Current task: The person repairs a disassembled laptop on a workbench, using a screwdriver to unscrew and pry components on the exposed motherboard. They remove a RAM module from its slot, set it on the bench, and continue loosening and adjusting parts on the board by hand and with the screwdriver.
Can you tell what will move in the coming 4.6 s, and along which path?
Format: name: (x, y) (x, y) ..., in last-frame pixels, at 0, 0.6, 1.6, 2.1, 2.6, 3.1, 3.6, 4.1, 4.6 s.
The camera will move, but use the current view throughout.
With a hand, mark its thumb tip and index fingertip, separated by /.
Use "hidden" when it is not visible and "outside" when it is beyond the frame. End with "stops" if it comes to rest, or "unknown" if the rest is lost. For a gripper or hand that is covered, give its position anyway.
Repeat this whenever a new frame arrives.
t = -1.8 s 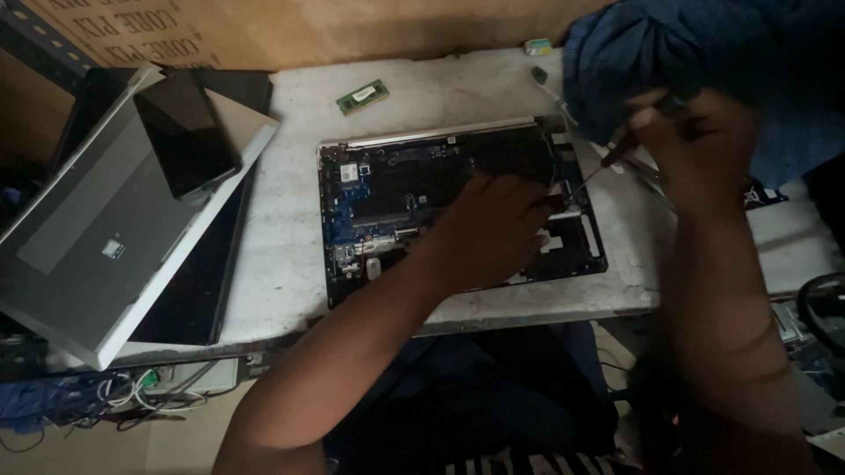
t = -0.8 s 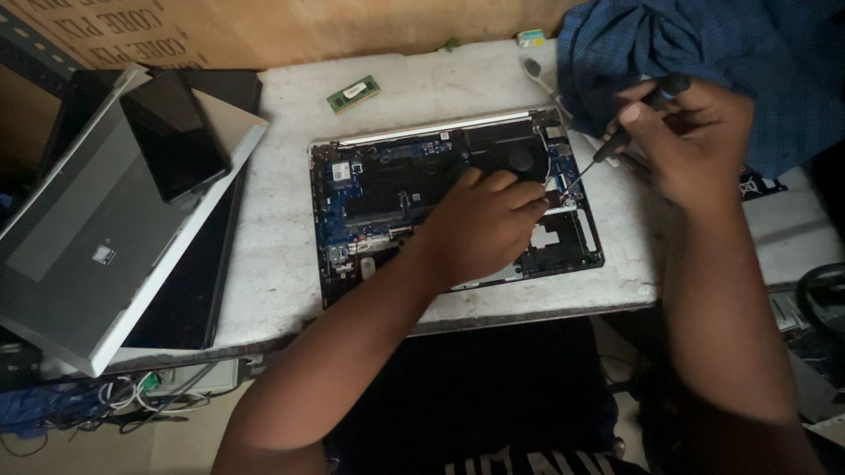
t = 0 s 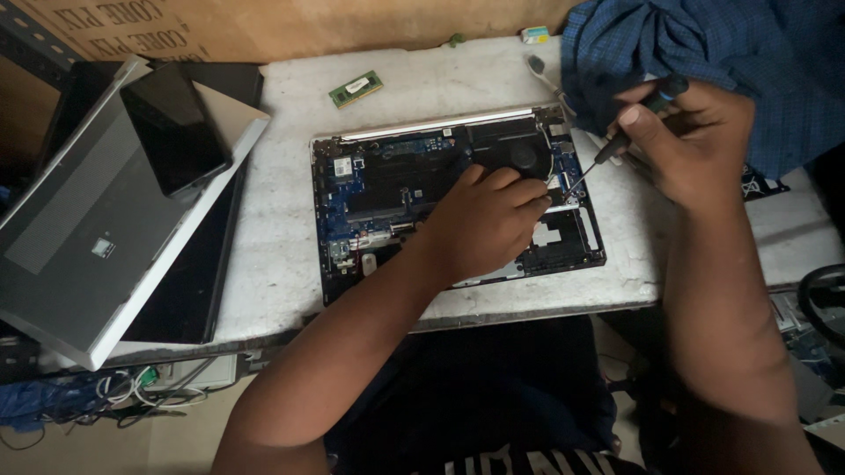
black and teal screwdriver: (617, 141) (614, 148) (600, 145) (603, 143) (600, 140) (599, 138) (598, 142) stops
left hand: (528, 230)/(541, 209) (529, 231)/(542, 210) (527, 230)/(544, 207) (527, 228)/(545, 204) (530, 229)/(545, 207) (530, 228)/(541, 209) (514, 200)/(532, 174) (359, 137)/(360, 119) (361, 132)/(361, 120)
right hand: (626, 109)/(626, 110) (620, 121)/(625, 114) (621, 127)/(636, 82) (622, 135)/(641, 96) (626, 133)/(639, 93) (620, 131)/(629, 95) (606, 126)/(637, 88) (602, 130)/(645, 86) (596, 128)/(650, 78)

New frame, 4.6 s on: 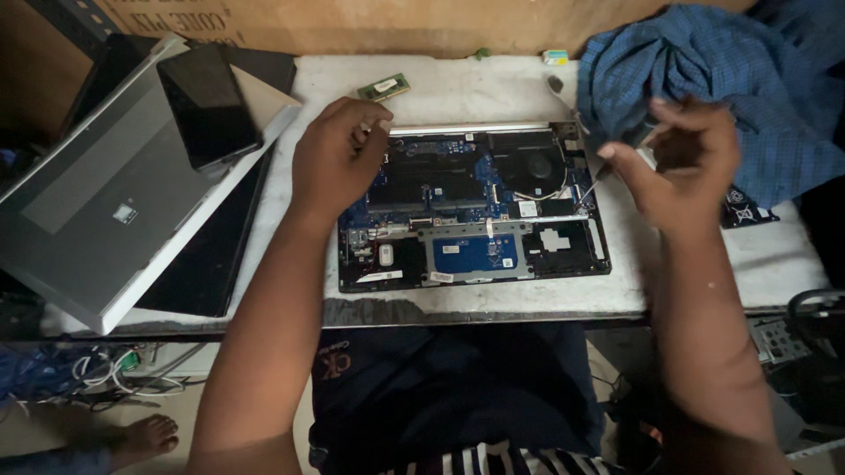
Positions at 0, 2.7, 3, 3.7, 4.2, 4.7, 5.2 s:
black and teal screwdriver: (607, 165) hidden hidden (597, 141) (605, 151) (606, 156) (606, 164)
left hand: (382, 130)/(383, 118) (345, 121)/(306, 69) (418, 127)/(404, 92) (441, 188)/(444, 175) (433, 183)/(435, 174) (416, 169)/(419, 159) (409, 173)/(411, 163)

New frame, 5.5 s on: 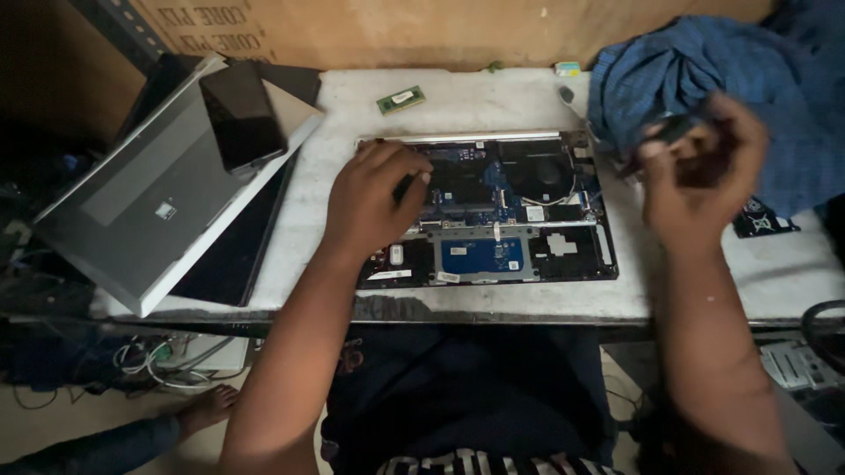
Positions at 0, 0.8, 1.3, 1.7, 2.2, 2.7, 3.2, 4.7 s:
black and teal screwdriver: (636, 161) (609, 170) (605, 169) (605, 164) (580, 182) (629, 149) (613, 177) (623, 174)
left hand: (420, 181)/(422, 171) (434, 191)/(436, 181) (436, 190)/(435, 179) (436, 191)/(434, 179) (475, 222)/(488, 196) (489, 219)/(505, 202) (469, 198)/(476, 184) (440, 155)/(437, 148)
right hand: (653, 142)/(716, 104) (594, 217)/(597, 157) (594, 214)/(598, 156) (588, 188)/(594, 159) (572, 188)/(575, 172) (611, 157)/(628, 155) (595, 203)/(603, 192) (607, 191)/(617, 186)

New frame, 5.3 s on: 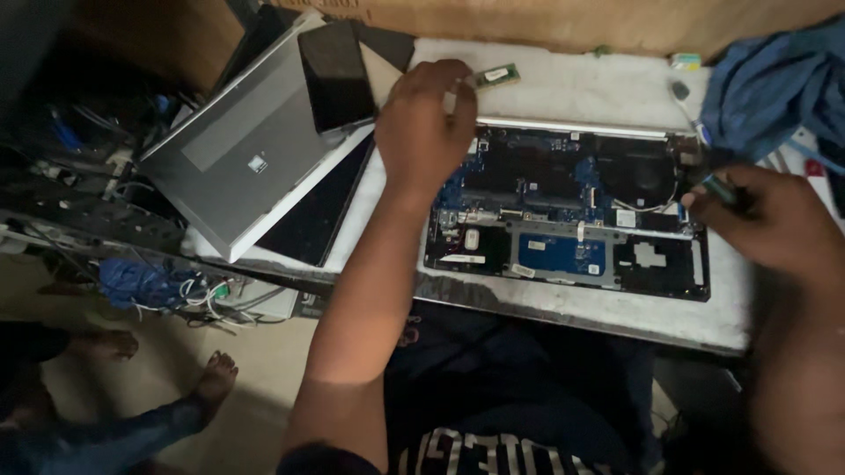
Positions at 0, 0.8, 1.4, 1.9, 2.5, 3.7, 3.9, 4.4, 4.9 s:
black and teal screwdriver: (714, 186) (727, 183) (727, 197) (722, 205) (715, 219) stops
green RAM module: (492, 78) (493, 77) (491, 77) (497, 137) (498, 173) (494, 182) stops
left hand: (463, 87)/(467, 75) (469, 103)/(482, 72) (477, 85)/(479, 71) (477, 136)/(484, 120) (476, 168)/(480, 157) (475, 175)/(482, 163) (475, 176)/(482, 164) (476, 178)/(481, 169) (475, 178)/(476, 171)
right hand: (692, 206)/(701, 201) (725, 183)/(752, 140) (705, 204)/(735, 160) (631, 181)/(644, 149) (529, 169)/(524, 152) (525, 176)/(518, 164) (527, 180)/(517, 168) (530, 188)/(514, 175) (532, 198)/(513, 179)

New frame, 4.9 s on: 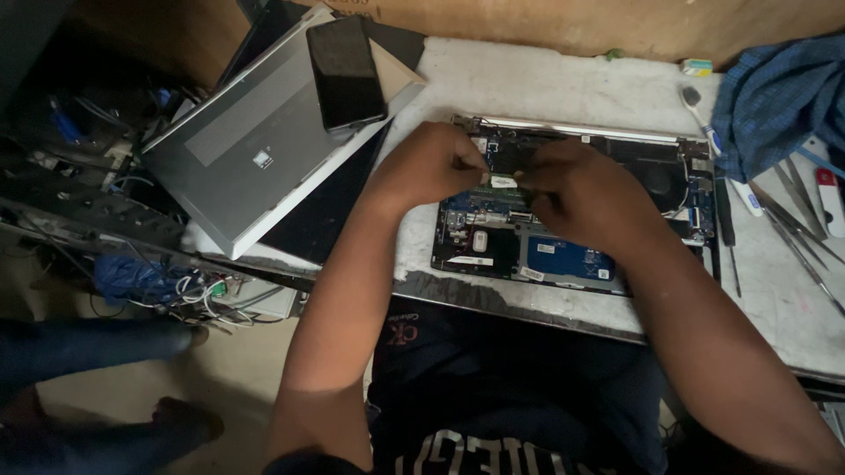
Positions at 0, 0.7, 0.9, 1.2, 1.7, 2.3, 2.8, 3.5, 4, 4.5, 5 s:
black and teal screwdriver: (727, 226) (727, 226) (727, 226) (727, 226) (727, 226) (727, 226) (727, 226) (727, 226) (728, 225) (843, 173) (610, 85)
left hand: (481, 179)/(482, 173) (468, 145)/(472, 138) (469, 156)/(473, 153) (438, 107)/(445, 92) (438, 108)/(445, 99) (438, 105)/(442, 94) (439, 103)/(445, 97) (472, 137)/(481, 128) (484, 154)/(494, 142) (497, 156)/(507, 141) (567, 149)/(571, 133)
right hand: (539, 201)/(520, 182) (553, 196)/(527, 172) (550, 197)/(525, 178) (539, 195)/(539, 186) outside outside outside/(629, 462) (733, 262)/(738, 228) (712, 246)/(727, 218) (805, 216)/outside (581, 120)/(643, 32)

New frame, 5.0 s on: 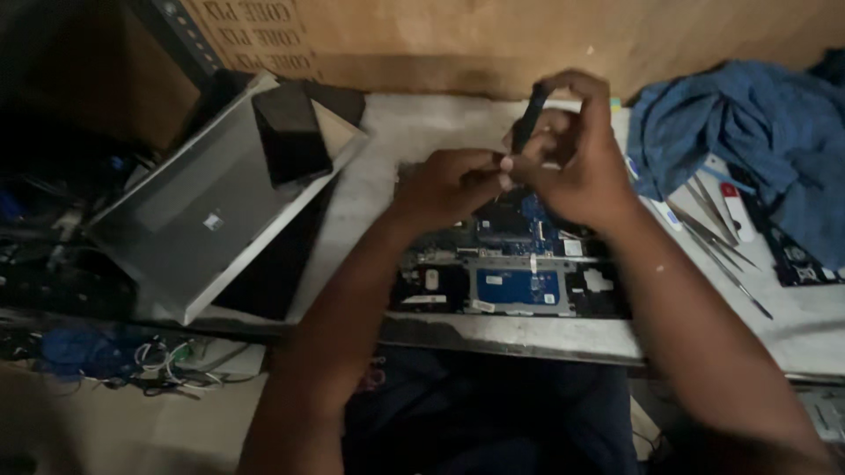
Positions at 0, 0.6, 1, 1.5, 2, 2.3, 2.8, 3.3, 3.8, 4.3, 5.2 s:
black and teal screwdriver: (523, 132) (505, 156) (506, 156) (509, 153) (502, 155) (501, 160) (498, 156) (499, 156) (494, 157) (496, 159) (501, 154)
right hand: (516, 158)/(552, 81) (509, 176)/(531, 114) (511, 176)/(533, 112) (504, 167)/(537, 114) (512, 159)/(527, 119) (504, 175)/(531, 127) (523, 158)/(540, 128) (522, 158)/(538, 124) (517, 172)/(525, 129) (516, 170)/(522, 126) (519, 164)/(531, 112)

